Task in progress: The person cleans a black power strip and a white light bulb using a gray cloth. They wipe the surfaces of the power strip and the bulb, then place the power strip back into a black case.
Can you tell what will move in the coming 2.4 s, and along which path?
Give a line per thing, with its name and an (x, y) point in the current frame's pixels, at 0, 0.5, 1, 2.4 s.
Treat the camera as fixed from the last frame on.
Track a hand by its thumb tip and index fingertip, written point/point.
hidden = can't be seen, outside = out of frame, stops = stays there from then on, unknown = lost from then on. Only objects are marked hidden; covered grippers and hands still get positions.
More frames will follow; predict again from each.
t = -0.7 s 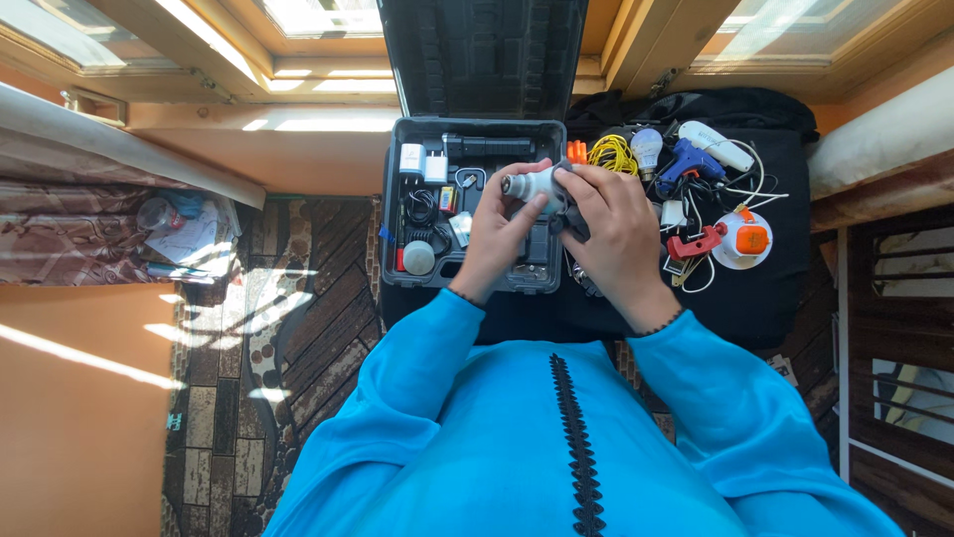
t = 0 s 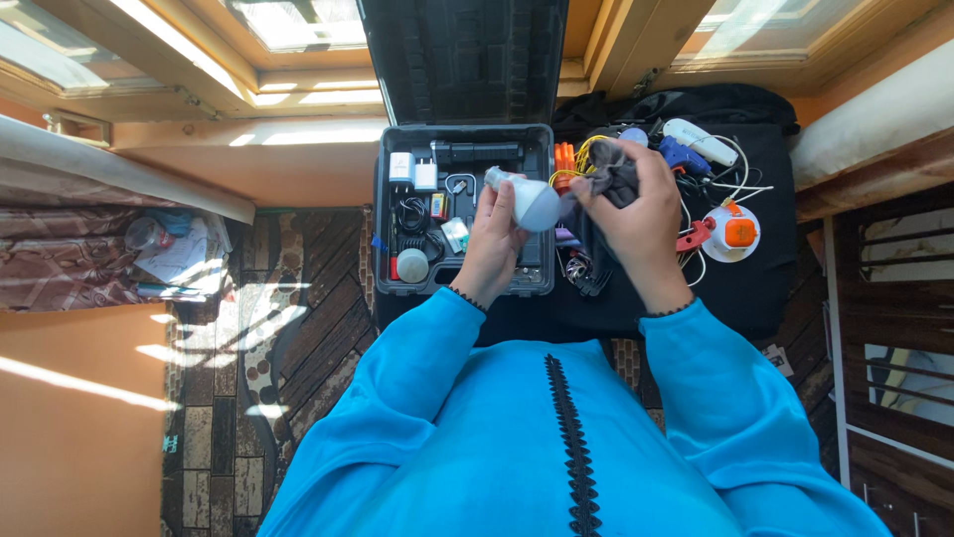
gray cloth: (611, 175) (565, 192) hidden hidden
left hand: (502, 186)/(519, 177) (502, 184)/(531, 175) (498, 176)/(553, 179) (537, 208)/(549, 164)
right hand: (571, 187)/(607, 151) (551, 195)/(556, 170) (527, 232)/(528, 214) (544, 228)/(544, 212)

